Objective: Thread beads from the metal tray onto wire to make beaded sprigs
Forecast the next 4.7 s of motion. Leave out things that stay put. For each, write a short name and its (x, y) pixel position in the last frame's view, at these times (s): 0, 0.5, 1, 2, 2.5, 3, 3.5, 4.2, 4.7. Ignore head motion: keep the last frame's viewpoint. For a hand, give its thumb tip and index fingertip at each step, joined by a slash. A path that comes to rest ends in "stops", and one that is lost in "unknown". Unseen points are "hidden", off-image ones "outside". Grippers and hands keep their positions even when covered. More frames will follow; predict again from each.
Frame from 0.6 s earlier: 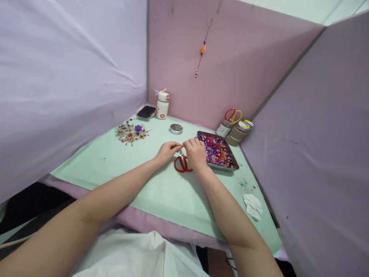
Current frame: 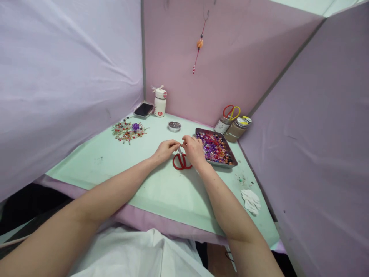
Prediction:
left hand: (180, 146)/(181, 147) (180, 146)/(181, 148) (180, 142)/(178, 144) (171, 137)/(170, 138) (173, 138)/(172, 139) (178, 142)/(175, 139) (180, 144)/(176, 142) (181, 145)/(181, 145) (181, 144)/(181, 145)
right hand: (183, 143)/(181, 140) (181, 144)/(181, 147) (182, 143)/(180, 145) (182, 143)/(180, 145) (179, 145)/(177, 148) (182, 143)/(180, 145) (180, 144)/(179, 146) (181, 142)/(180, 145) (183, 141)/(180, 141)

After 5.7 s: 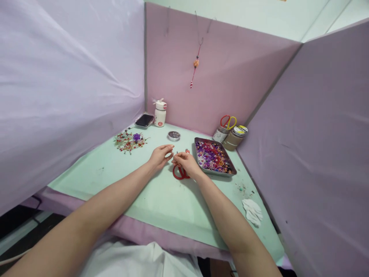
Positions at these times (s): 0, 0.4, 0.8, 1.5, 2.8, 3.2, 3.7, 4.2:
left hand: (175, 146)/(173, 147) (173, 146)/(171, 147) (179, 152)/(178, 153) (181, 153)/(179, 154) (180, 152)/(178, 153) (183, 155)/(181, 156) (184, 158)/(180, 160) (182, 153)/(180, 155)
right hand: (174, 157)/(175, 158) (172, 161)/(176, 157) (179, 153)/(178, 151) (180, 152)/(180, 153) (178, 154)/(179, 153) (180, 153)/(180, 154) (182, 152)/(181, 154) (182, 151)/(183, 154)

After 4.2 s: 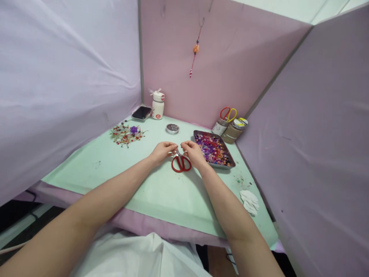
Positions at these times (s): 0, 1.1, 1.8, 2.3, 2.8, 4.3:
right hand: (181, 144)/(182, 146) (205, 147)/(200, 147) (202, 147)/(199, 149) (203, 144)/(200, 144) (185, 143)/(185, 142) (181, 147)/(181, 144)

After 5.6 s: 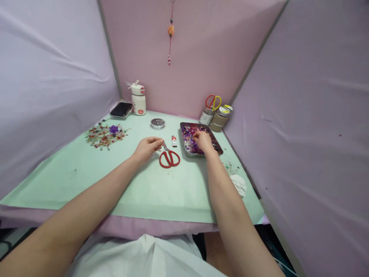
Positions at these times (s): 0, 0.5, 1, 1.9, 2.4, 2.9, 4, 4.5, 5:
small bead: hidden hidden hidden hidden hidden (191, 127) (166, 138) stops
right hand: (195, 138)/(192, 138) (191, 140)/(187, 140) (192, 139)/(188, 138) (190, 141)/(186, 142) (188, 140)/(185, 141) (192, 129)/(189, 128) (168, 137)/(170, 135) (167, 139)/(169, 136) (166, 139)/(167, 137)

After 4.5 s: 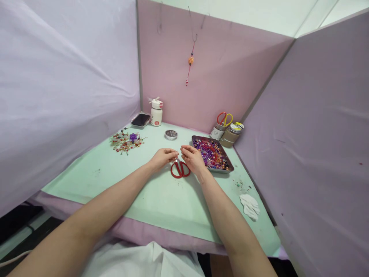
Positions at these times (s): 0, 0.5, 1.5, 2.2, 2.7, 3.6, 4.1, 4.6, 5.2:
thin wire sprig with beads: (178, 154) (178, 153) (178, 153) (180, 154) (180, 155) (181, 160) stops
right hand: (182, 149)/(183, 147) (181, 150)/(181, 148) (179, 151)/(179, 152) (180, 150)/(180, 152) (180, 149)/(180, 150) (206, 153)/(202, 153) (206, 156)/(203, 158) (206, 156)/(203, 158) (205, 153)/(203, 153)

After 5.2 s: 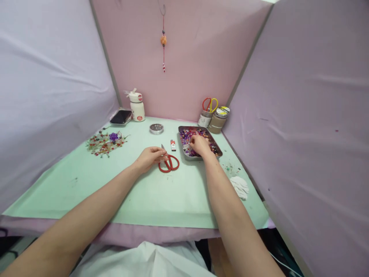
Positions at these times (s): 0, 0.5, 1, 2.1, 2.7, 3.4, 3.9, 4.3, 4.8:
small bead: (190, 143) (165, 143) (163, 145) stops
right hand: (193, 143)/(191, 143) (167, 143)/(166, 142) (165, 145)/(165, 142) stops

